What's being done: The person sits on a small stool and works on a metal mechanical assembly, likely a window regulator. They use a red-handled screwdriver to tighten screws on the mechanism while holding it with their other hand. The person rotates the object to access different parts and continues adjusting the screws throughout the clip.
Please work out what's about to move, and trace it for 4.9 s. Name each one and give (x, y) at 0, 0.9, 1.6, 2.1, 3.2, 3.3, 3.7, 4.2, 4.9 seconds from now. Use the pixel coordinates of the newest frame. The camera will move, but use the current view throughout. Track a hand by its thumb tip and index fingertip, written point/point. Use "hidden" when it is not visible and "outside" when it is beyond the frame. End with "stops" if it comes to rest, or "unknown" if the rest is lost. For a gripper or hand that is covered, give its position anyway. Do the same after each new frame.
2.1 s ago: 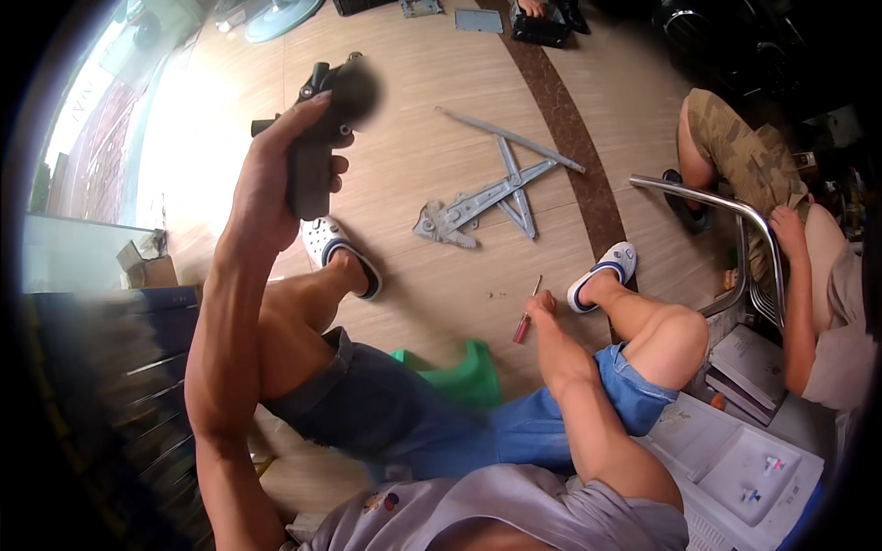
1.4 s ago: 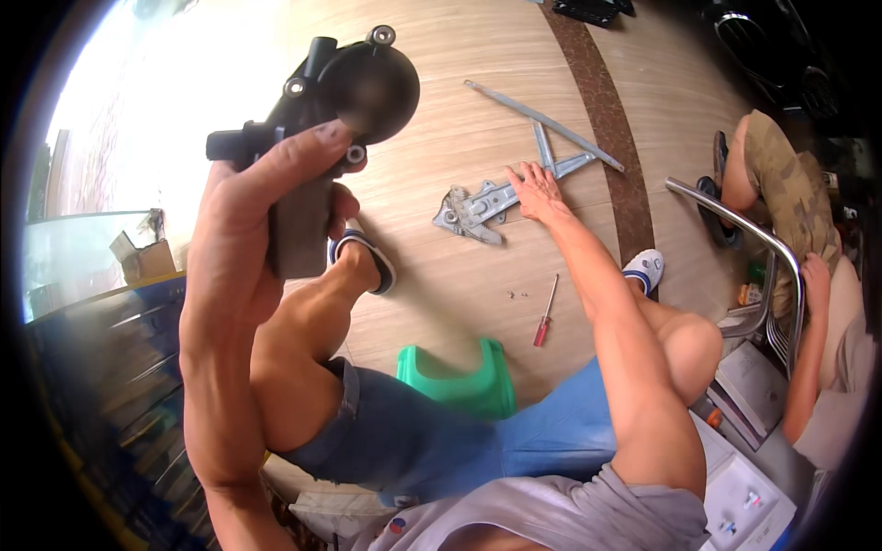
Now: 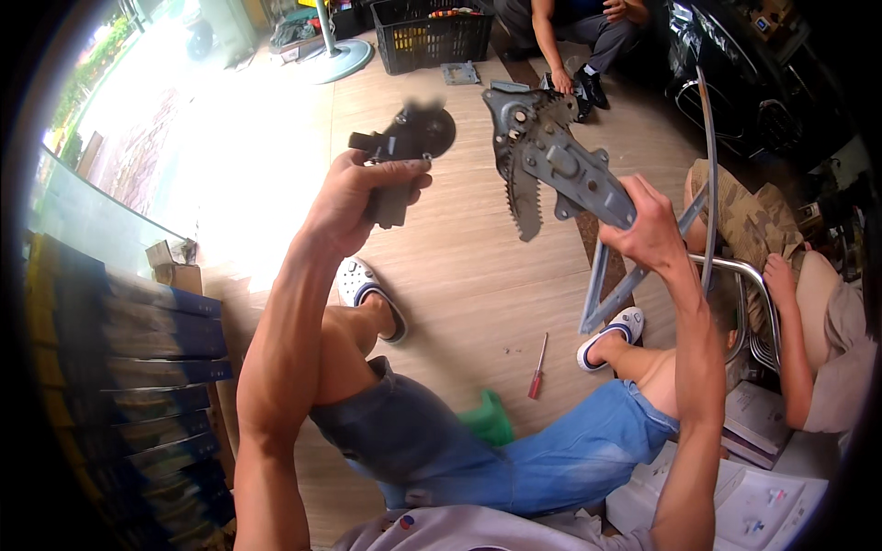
black window motor: (404, 154) (443, 163) (442, 187) (438, 186) (418, 182) (419, 184) (433, 187) (453, 193) (442, 200)
metal window regulator: (586, 179) (625, 187) (595, 221) (591, 224) (594, 219) (595, 221) (616, 224) (631, 243) (625, 245)
left hand: (409, 161)/(415, 157) (419, 144)/(457, 157) (421, 125)/(474, 164) (417, 121)/(467, 165) (397, 109)/(449, 161) (396, 111)/(449, 163) (412, 105)/(461, 162) (500, 168)/(498, 195) (506, 209)/(490, 210)
right hand: (609, 221)/(614, 187) (653, 233)/(658, 180) (625, 262)/(634, 206) (625, 267)/(633, 207) (634, 262)/(639, 188) (634, 264)/(639, 188) (654, 265)/(659, 188) (666, 285)/(672, 210) (665, 284)/(667, 212)

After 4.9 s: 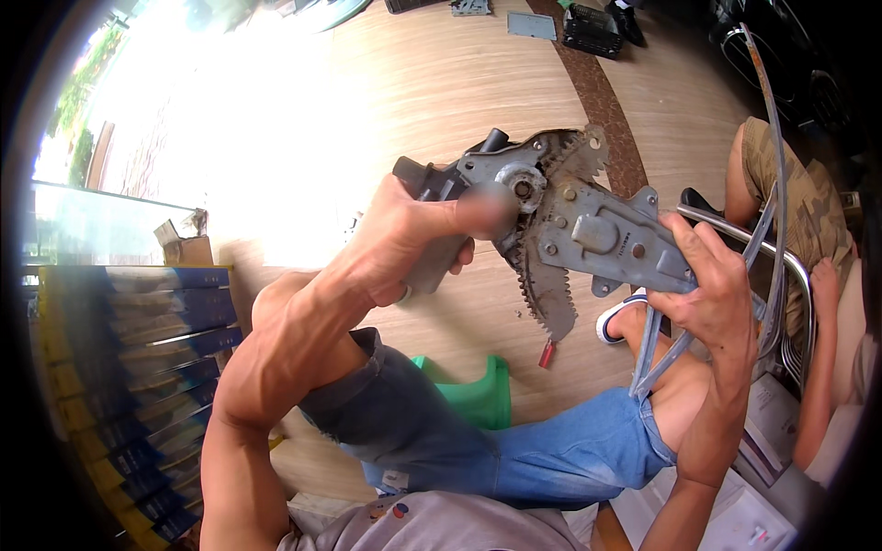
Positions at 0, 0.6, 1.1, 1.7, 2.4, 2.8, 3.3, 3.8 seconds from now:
metal window regulator: (624, 244) (616, 234) (621, 244) (618, 246) (608, 246) (607, 248) (610, 245) (579, 219)
left hand: (505, 208)/(490, 209) (483, 216)/(481, 217) (501, 210)/(498, 217) (504, 202)/(495, 207) (498, 203)/(492, 215) (491, 206)/(487, 222) (501, 205)/(492, 222) (487, 200)/(475, 215)
right hand: (665, 283)/(667, 210) (661, 269)/(655, 196) (659, 285)/(662, 209) (651, 288)/(658, 215) (640, 290)/(649, 215) (640, 291)/(647, 216) (644, 285)/(649, 216) (614, 252)/(608, 196)

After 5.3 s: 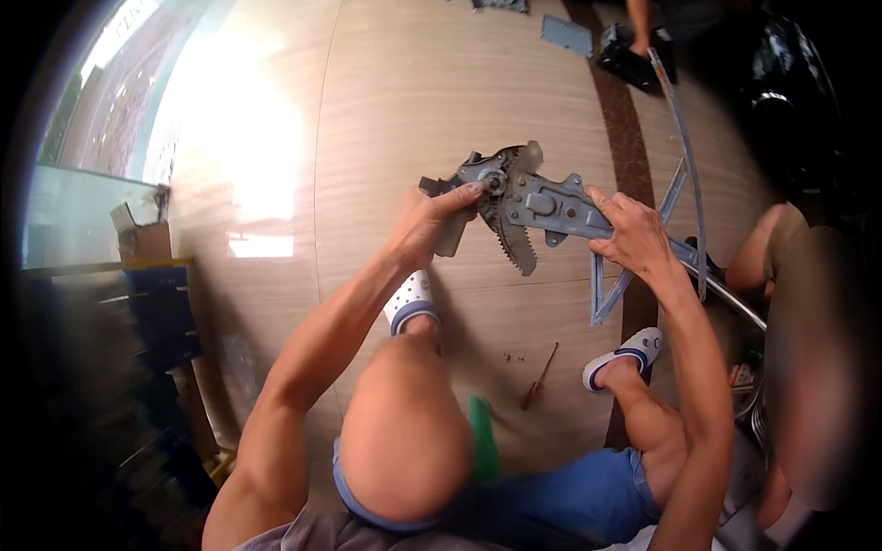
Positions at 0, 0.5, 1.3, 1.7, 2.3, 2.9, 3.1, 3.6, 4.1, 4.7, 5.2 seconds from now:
black window motor: (452, 200) (470, 235) (472, 234) (471, 234) (473, 229) (475, 234) (478, 233) stops
metal window regulator: (565, 211) (552, 242) (547, 237) (546, 232) (547, 231) (555, 233) stops
small screw: (521, 360) (521, 360) (521, 360) (521, 360) (521, 360) (546, 342) (549, 302) (451, 193) (447, 192) (449, 192) hidden
left hand: (477, 187)/(476, 191) (490, 225)/(488, 232) (492, 223)/(489, 228) (490, 221)/(487, 226) (488, 218)/(485, 220) (491, 225)/(487, 226) (497, 225)/(492, 233) stops
right hand: (598, 241)/(586, 187) (577, 260)/(564, 222) (571, 254)/(562, 217) (571, 252)/(561, 216) (582, 346)/(588, 342) (548, 365)/(550, 366) (564, 341)/(569, 338) (487, 217)/(487, 208) stops

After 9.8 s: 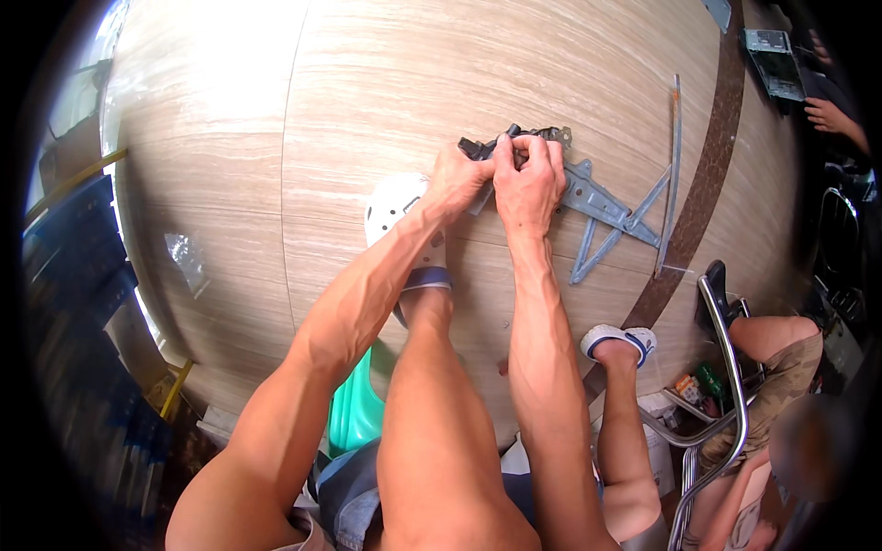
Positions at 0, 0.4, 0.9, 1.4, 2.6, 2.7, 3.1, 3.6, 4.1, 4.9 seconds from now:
small screw: hidden hidden (504, 137) (506, 135) (506, 120) stops
small screw: hidden hidden hidden hidden hidden hidden (500, 324) (510, 315) (526, 311) (510, 300)
left hand: (505, 159)/(492, 170) (503, 159)/(490, 168) (505, 158)/(492, 168) (504, 160)/(491, 169) (510, 152)/(500, 147) (507, 152)/(496, 147) (506, 150)/(491, 151) (505, 142)/(496, 148) (500, 133)/(498, 145) (498, 134)/(493, 149)
right hand: (505, 139)/(514, 142) (502, 139)/(511, 139) (502, 137)/(510, 141) (503, 137)/(509, 144) (493, 313)/(508, 309) (488, 313)/(506, 308) (493, 327)/(506, 318) (506, 309)/(511, 306) (519, 309)/(525, 304) (507, 302)/(511, 297)

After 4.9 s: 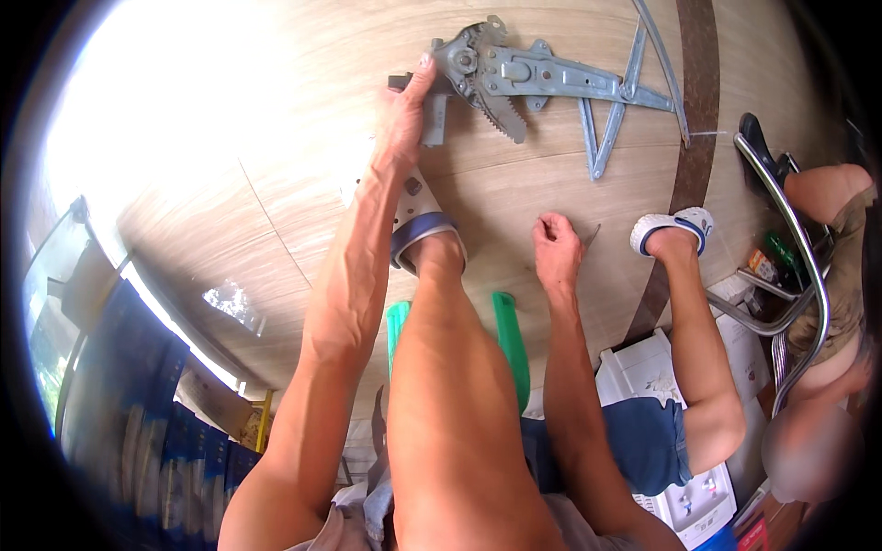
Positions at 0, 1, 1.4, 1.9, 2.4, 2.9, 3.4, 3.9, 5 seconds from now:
small screw: (540, 219) (465, 86) (471, 86) (469, 83) (472, 85) (473, 86) (473, 83) (473, 83) (475, 76)
right hand: (537, 223)/(540, 215) (475, 85)/(473, 76) (478, 86)/(475, 76) (476, 86)/(477, 75) (479, 90)/(479, 78) (478, 89)/(480, 80) (477, 85)/(481, 79) (476, 84)/(483, 80) (469, 77)/(484, 87)

